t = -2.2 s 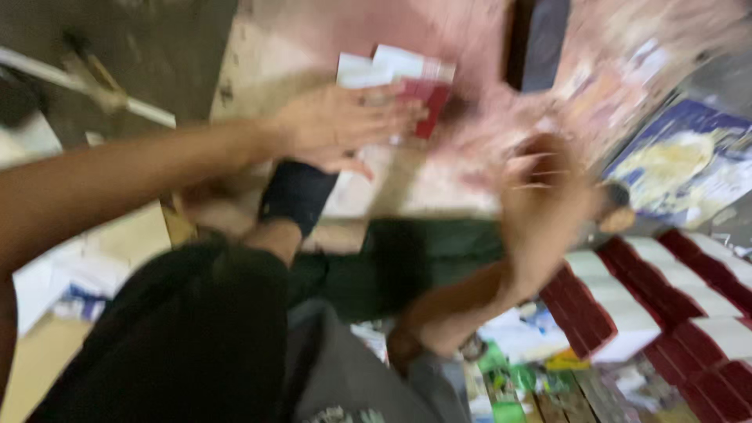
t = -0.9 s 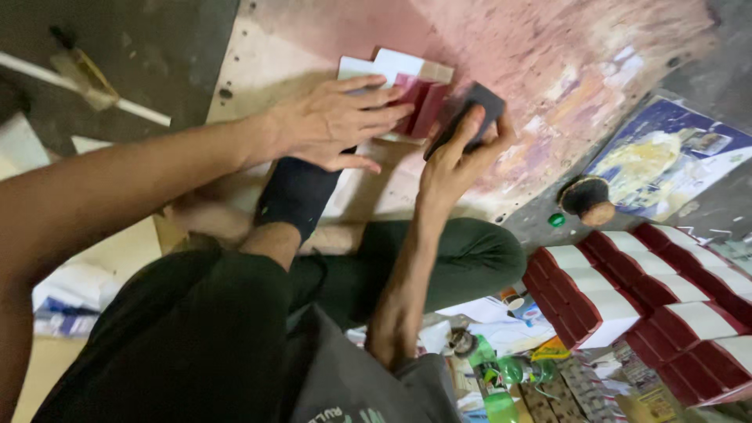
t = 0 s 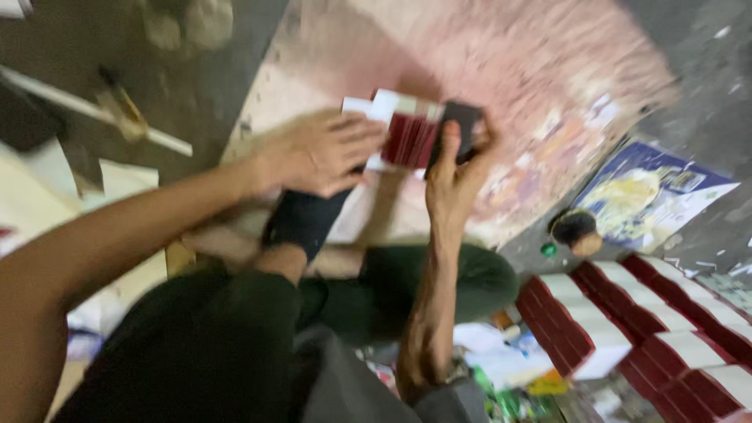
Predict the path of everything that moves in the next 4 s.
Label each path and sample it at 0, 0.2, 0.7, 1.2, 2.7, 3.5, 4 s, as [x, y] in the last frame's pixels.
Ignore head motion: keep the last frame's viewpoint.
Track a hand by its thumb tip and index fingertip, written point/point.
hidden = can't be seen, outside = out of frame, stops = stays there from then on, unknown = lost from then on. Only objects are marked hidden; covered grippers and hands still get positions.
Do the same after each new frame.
dark rectangular block: [458, 129] [428, 147] [511, 104] stops
stack of red and white box blanks: [397, 129] [396, 130] [400, 125] [413, 150] [411, 142] [371, 139] [401, 141]
left hand: [364, 187]/[375, 145] [372, 170]/[377, 135] [415, 164]/[398, 109] [390, 161]/[391, 143] [371, 161]/[384, 129] [376, 158]/[379, 144] [395, 154]/[392, 136]
right hand: [441, 128]/[479, 114] [418, 146]/[454, 130] [434, 156]/[454, 139] [395, 181]/[419, 153] [425, 162]/[436, 161] [361, 167]/[381, 135] [414, 180]/[427, 148]

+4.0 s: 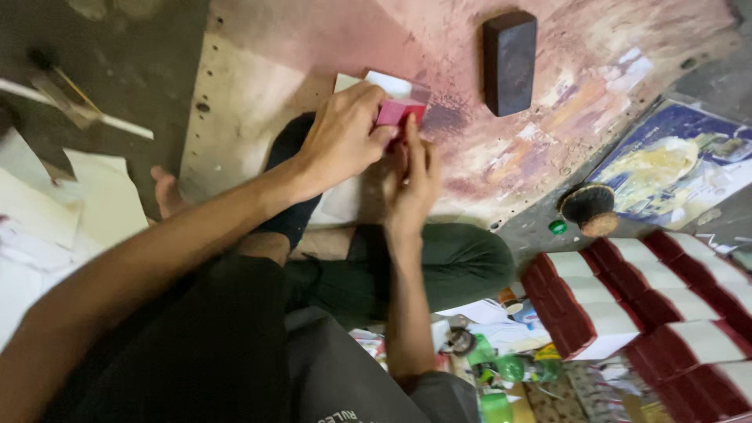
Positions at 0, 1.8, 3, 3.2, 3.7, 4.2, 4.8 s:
dark rectangular block: [509, 62] [509, 62] [509, 62] [516, 61] [468, 120] [423, 95] [451, 122]
stack of red and white box blanks: [388, 108] [407, 103] [382, 100] [387, 101] [393, 102] [376, 89] [381, 104]
left hand: [381, 124]/[377, 103] [415, 115]/[403, 81] [361, 187]/[396, 128] [366, 179]/[397, 127] [369, 179]/[394, 125] [360, 169]/[384, 109] [350, 152]/[358, 112]
right hand: [405, 152]/[417, 115] [464, 107]/[451, 107] [473, 91]/[514, 77] [496, 54]/[544, 50] [464, 112]/[497, 101] [428, 104]/[467, 90] [422, 120]/[466, 101]

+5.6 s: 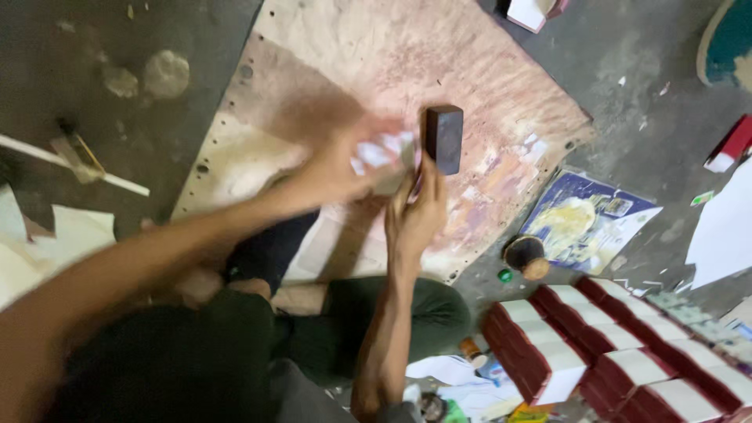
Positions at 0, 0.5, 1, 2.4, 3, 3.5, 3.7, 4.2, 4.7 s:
stack of red and white box blanks: [385, 159] outside outside hidden hidden hidden hidden hidden hidden
stack of red and white box blanks: hidden outside outside [359, 179] [308, 190] [307, 195] [308, 195] [349, 162] [329, 165]
left hand: [390, 158]/[391, 118] outside unknown
right hand: [423, 160]/[438, 142] outside outside [353, 189]/[402, 173] [328, 220]/[347, 174] [331, 230]/[345, 169] [343, 206]/[358, 186] [368, 195]/[374, 187] [327, 192]/[343, 177]

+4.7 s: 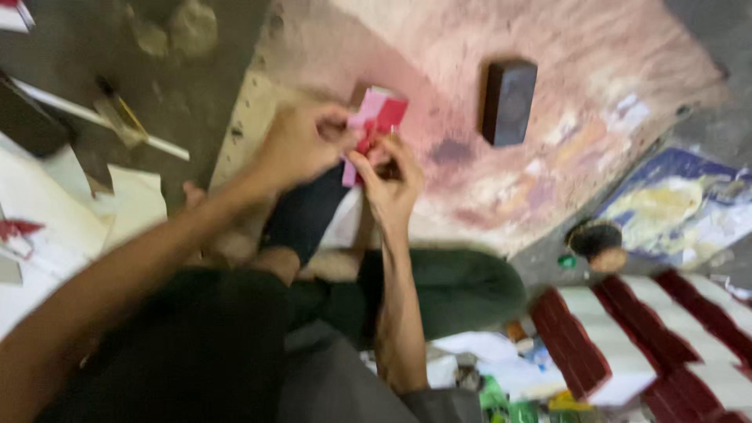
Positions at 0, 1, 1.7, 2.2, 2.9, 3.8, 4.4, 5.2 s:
dark rectangular block: [510, 102] [510, 102] [510, 102] [510, 102] [510, 102] [510, 102] [434, 134] [482, 140]
stack of red and white box blanks: [372, 127] [391, 137] [395, 127] [403, 130] [399, 128] [403, 125] [390, 134] [399, 135]
left hand: [369, 140]/[366, 122] [373, 191]/[415, 164] [385, 185]/[427, 158] [376, 196]/[411, 169] [367, 221]/[408, 166] [383, 186]/[438, 129] [393, 178]/[415, 106] [384, 187]/[388, 98]
right hand: [369, 158]/[387, 140] [475, 155]/[484, 144] [486, 120]/[491, 113] [621, 216]/[612, 202] [474, 132]/[465, 129] [416, 124]/[488, 93] [453, 122]/[494, 113] [452, 140]/[497, 128]

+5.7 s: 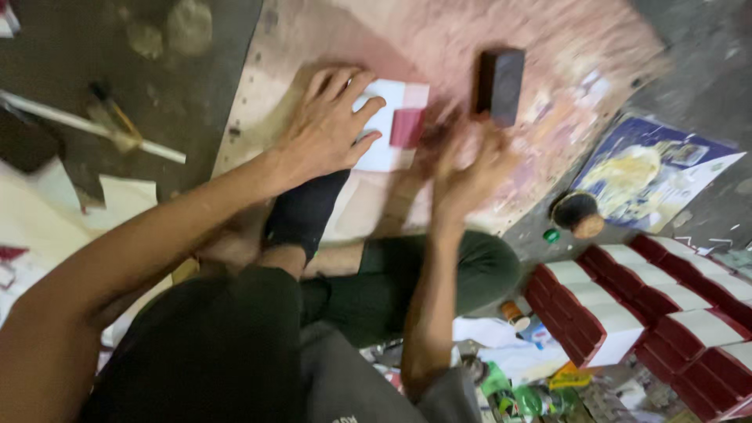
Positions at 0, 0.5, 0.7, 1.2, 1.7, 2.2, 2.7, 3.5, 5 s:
stack of red and white box blanks: [388, 123] [363, 133] [394, 119] [408, 148] [346, 154] [344, 157] [398, 133] [398, 139] [371, 126]
left hand: [385, 141]/[388, 96] [350, 148]/[364, 120] [393, 133]/[384, 92] [380, 137]/[399, 119] [324, 185]/[358, 147] [300, 168]/[339, 158] [352, 157]/[383, 122] [380, 149]/[376, 129] [371, 147]/[361, 133]
right hand: [442, 127]/[471, 112] [371, 163]/[383, 131] [403, 138]/[417, 116] [390, 152]/[454, 131] [377, 172]/[393, 148] [355, 206]/[391, 136] [416, 155]/[423, 156] [416, 161]/[423, 158] [368, 162]/[390, 128]

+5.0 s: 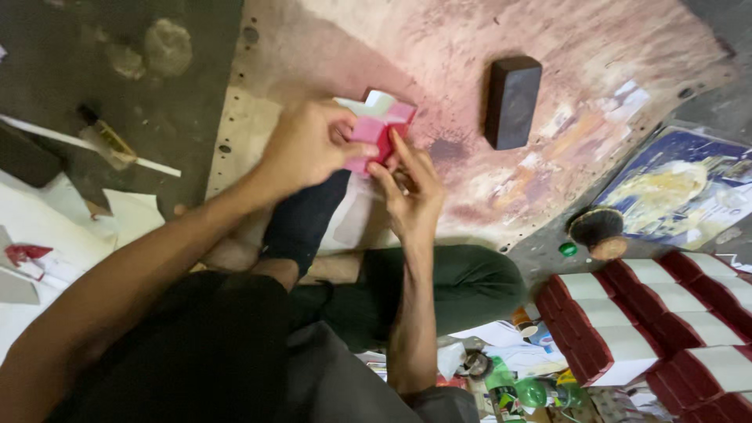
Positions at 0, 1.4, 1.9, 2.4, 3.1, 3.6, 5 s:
dark rectangular block: [512, 102] [512, 102] [512, 102] [512, 102] [512, 102] [512, 102] [431, 101]
stack of red and white box blanks: [374, 129] [398, 123] hidden hidden [387, 117] [387, 117] [380, 105]
left hand: [373, 153]/[362, 136] [411, 136]/[391, 99] unknown
right hand: [370, 168]/[394, 133] [578, 123]/[622, 117] [602, 207]/[627, 203] [462, 116]/[465, 111] [408, 156]/[431, 146] [500, 141]/[560, 139] [419, 116]/[457, 95]

